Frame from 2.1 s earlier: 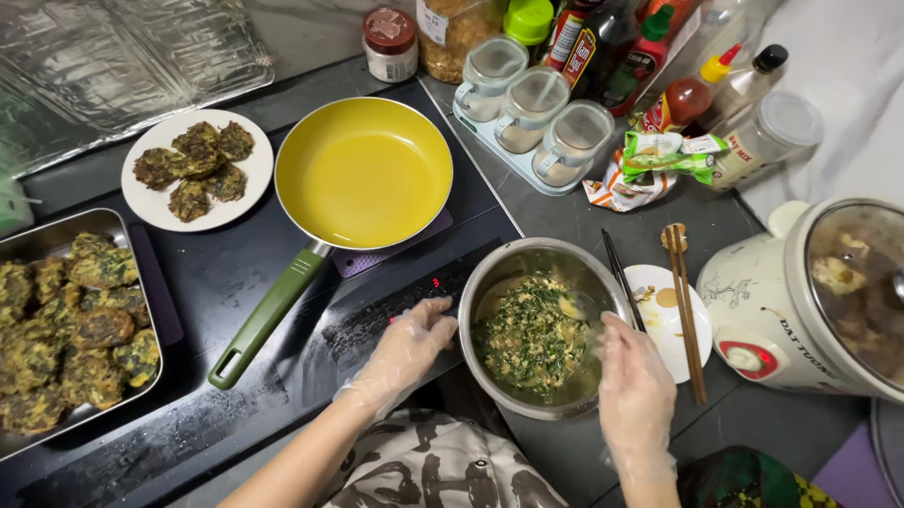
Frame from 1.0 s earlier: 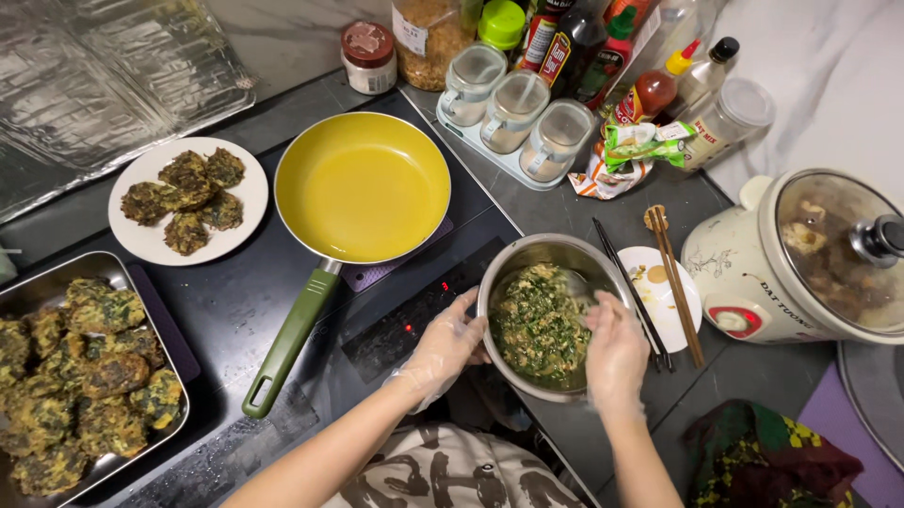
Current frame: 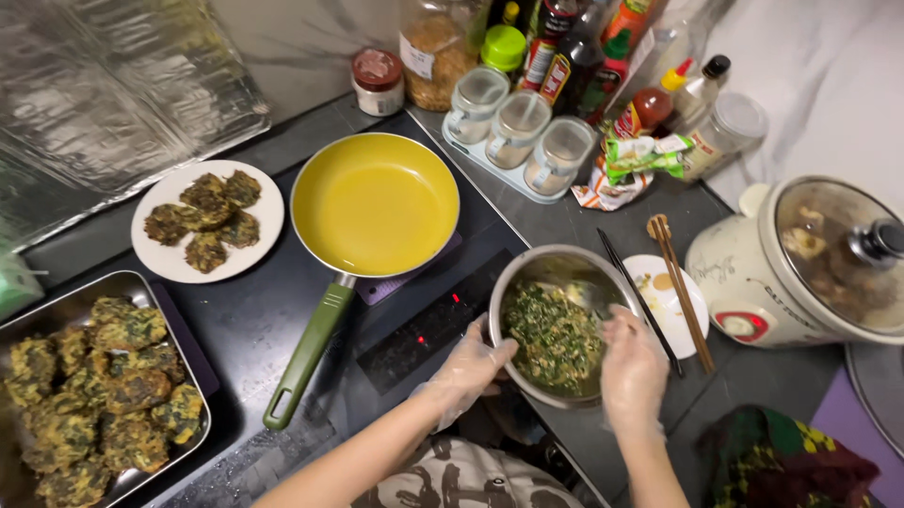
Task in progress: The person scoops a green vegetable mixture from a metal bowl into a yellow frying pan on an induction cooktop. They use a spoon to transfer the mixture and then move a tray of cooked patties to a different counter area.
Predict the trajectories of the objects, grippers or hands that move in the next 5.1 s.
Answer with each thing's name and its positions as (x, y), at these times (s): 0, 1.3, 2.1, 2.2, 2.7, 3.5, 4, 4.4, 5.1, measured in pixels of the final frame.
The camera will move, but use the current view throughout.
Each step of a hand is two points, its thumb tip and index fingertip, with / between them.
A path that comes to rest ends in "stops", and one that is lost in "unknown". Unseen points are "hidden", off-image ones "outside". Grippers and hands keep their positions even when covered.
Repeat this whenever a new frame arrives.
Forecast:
steel mixing bowl: (565, 326) (566, 305) (435, 277) (403, 276) (341, 281) (254, 275) (207, 290) (199, 290) (213, 282)
metal spoon: (599, 309) (610, 363) (526, 302) (499, 291) (441, 256) (406, 195) (425, 246) (428, 238) (443, 237)
left hand: (514, 343)/(495, 319) (509, 359)/(492, 292) (400, 363)/(381, 310) (377, 362)/(354, 315) (350, 365)/(316, 336) (272, 345)/(242, 328) (241, 365)/(229, 362) (234, 370)/(229, 349) (244, 364)/(218, 342)
right hand: (626, 324)/(609, 312) (645, 359)/(622, 403) (562, 288)/(539, 293) (534, 272)/(512, 282) (474, 227)/(452, 239) (449, 164)/(432, 172) (445, 238)/(432, 242) (452, 243)/(441, 236) (469, 225)/(457, 231)

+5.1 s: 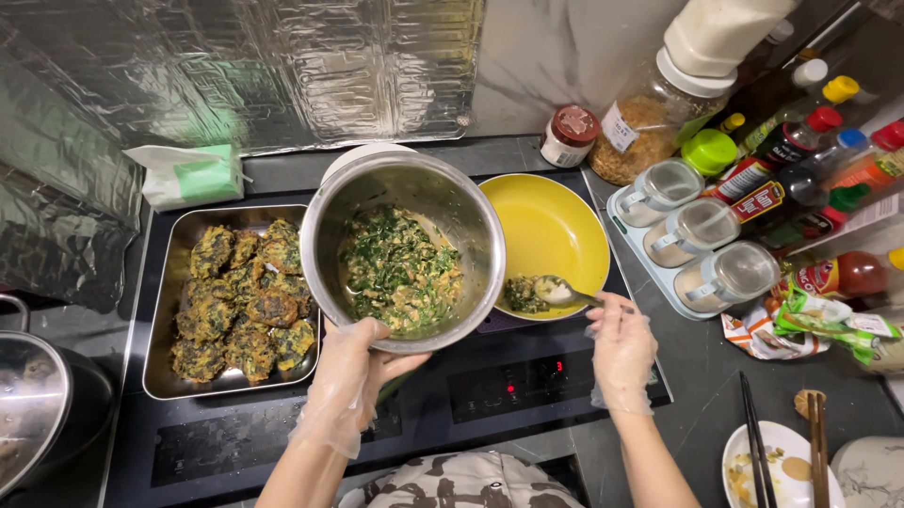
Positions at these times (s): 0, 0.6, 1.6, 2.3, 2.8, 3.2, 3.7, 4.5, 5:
steel mixing bowl: (403, 251) (409, 249) (427, 252) (465, 255) (466, 248) (469, 252) (473, 254) (479, 255) (488, 252)
metal spoon: (581, 298) (600, 278) (559, 261) (519, 270) (518, 283) (517, 293) (532, 294) (552, 287) (571, 261)
left hand: (387, 330)/(368, 299) (389, 328)/(361, 287) (404, 328)/(370, 273) (424, 326)/(402, 271) (419, 320)/(391, 257) (430, 323)/(396, 260) (434, 324)/(412, 265) (438, 328)/(409, 268) (449, 320)/(420, 263)
right hand: (614, 300)/(596, 299) (621, 284)/(610, 277) (609, 277)/(589, 268) (547, 290)/(533, 276) (547, 292)/(531, 287) (565, 276)/(536, 293) (579, 273)/(551, 285) (596, 279)/(572, 282) (624, 250)/(590, 257)

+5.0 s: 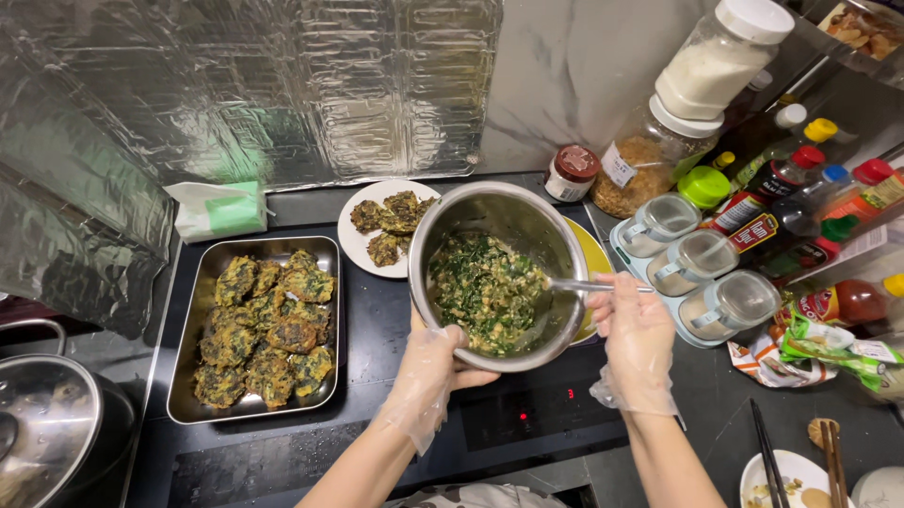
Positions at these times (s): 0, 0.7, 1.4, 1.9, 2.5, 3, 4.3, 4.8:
steel mixing bowl: (499, 277) (499, 261) (432, 257) (433, 258) (434, 260) (440, 262) (473, 266) (481, 274)
metal spoon: (576, 285) (608, 264) (607, 307) (611, 297) (610, 298) (615, 290) (525, 314) (559, 281)
left hand: (463, 340)/(434, 288) (469, 323)/(436, 273) (418, 328)/(375, 278) (418, 328)/(378, 281) (418, 329)/(378, 282) (420, 331)/(377, 285) (445, 331)/(404, 273) (447, 339)/(416, 284)
right hand: (625, 274)/(594, 282) (672, 260)/(644, 262) (636, 300)/(611, 318) (628, 297)/(621, 291) (634, 300)/(618, 314) (637, 290)/(620, 289) (564, 298)/(550, 355) (604, 271)/(580, 276)

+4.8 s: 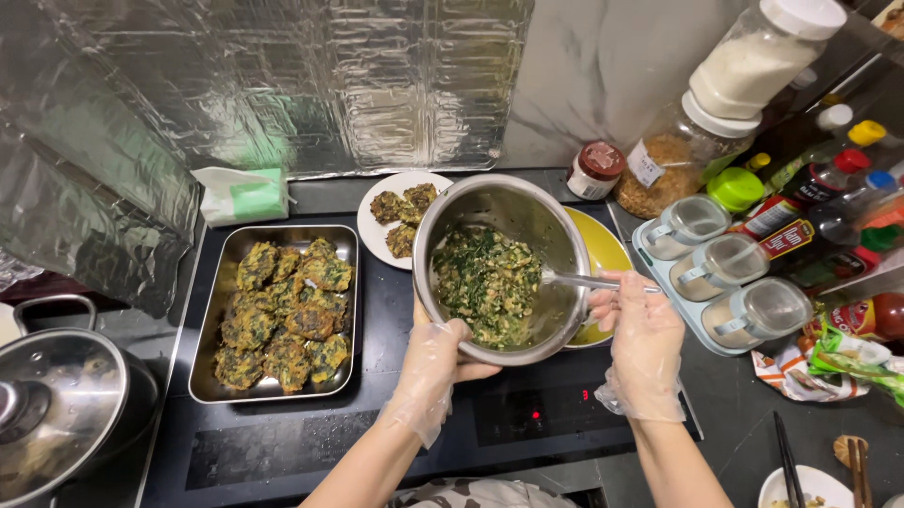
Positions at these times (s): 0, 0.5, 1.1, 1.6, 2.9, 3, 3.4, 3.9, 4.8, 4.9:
steel mixing bowl: (501, 270) (515, 261) (467, 242) (448, 237) (444, 237) (443, 237) (446, 238) (449, 243) (469, 253) (468, 253)
metal spoon: (582, 281) (582, 277) (634, 253) (611, 252) (621, 250) (611, 249) (606, 253) (625, 266) (526, 278) (522, 288)
left hand: (465, 335)/(435, 277) (477, 323)/(445, 268) (449, 305)/(404, 255) (429, 304)/(392, 260) (424, 306)/(385, 258) (424, 306)/(381, 258) (426, 308)/(384, 263) (430, 313)/(386, 264) (439, 324)/(401, 267) (438, 323)/(404, 268)
right hand: (631, 273)/(604, 277) (629, 267)/(597, 289) (689, 246)/(652, 252) (628, 243)/(614, 255) (648, 250)/(631, 251) (642, 248)/(616, 260) (642, 249)/(613, 257) (661, 262)/(637, 269) (553, 267)/(533, 272) (555, 269)/(524, 304)

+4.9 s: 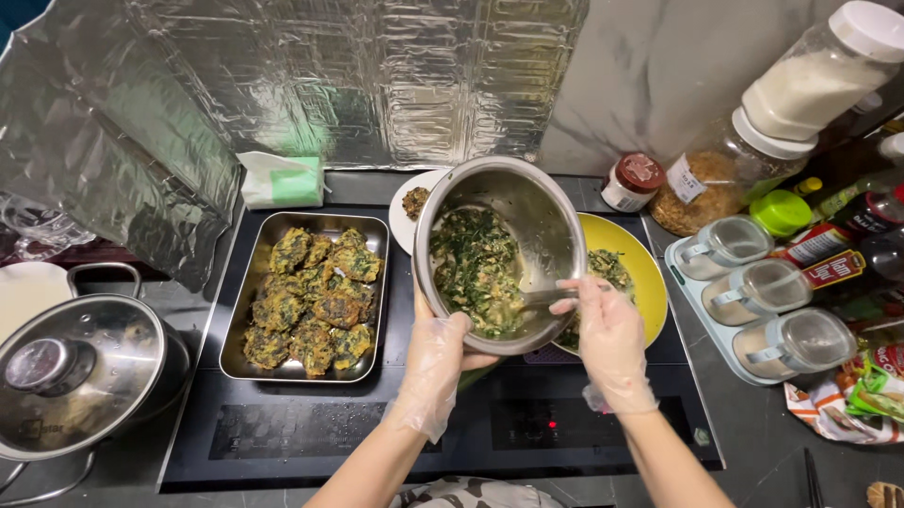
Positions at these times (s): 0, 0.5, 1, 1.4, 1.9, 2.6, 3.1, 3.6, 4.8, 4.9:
steel mixing bowl: (500, 255) (498, 254) (505, 259) (505, 259) (497, 246) (441, 237) (447, 237) stops
metal spoon: (551, 295) (574, 282) (567, 275) (565, 278) (597, 242) (594, 252) (598, 247) (598, 245) (606, 247) (606, 245)
left hand: (465, 323)/(434, 265) (464, 318)/(435, 269) (468, 325)/(439, 271) (470, 324)/(443, 274) (470, 308)/(431, 257) (428, 301)/(380, 261) (431, 305)/(392, 261) stops
right hand: (586, 279)/(551, 312) (634, 266)/(589, 297) (626, 262)/(582, 293) (614, 269)/(587, 273) (658, 237)/(619, 244) (620, 245)/(603, 247) (613, 244)/(610, 244) (616, 246)/(609, 243) (634, 245)/(610, 251) (644, 247)/(615, 252)

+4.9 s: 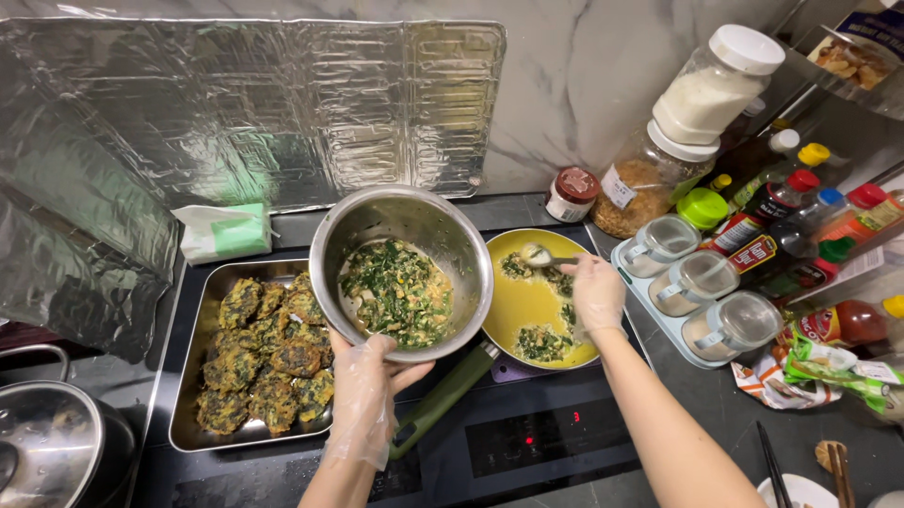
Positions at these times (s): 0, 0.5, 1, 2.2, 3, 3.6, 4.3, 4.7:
steel mixing bowl: (401, 272) (438, 281) (443, 281) (440, 284) (369, 268) (378, 270) stops
metal spoon: (555, 260) (509, 256) (490, 309) (513, 281) (517, 284) (529, 273) (535, 279) (529, 266)
left hand: (391, 344)/(349, 305) (418, 354)/(365, 303) (419, 357)/(371, 304) (421, 358)/(369, 303) (366, 340)/(307, 303) (372, 339)/(316, 302) (378, 341)/(324, 303) (377, 341)/(326, 303)
right hand: (590, 257)/(565, 265) (553, 268)/(534, 258) (527, 295)/(493, 321) (556, 271)/(523, 289) (533, 276)/(525, 293) (545, 274)/(542, 272) (565, 273)/(545, 283) (545, 264)/(538, 265)

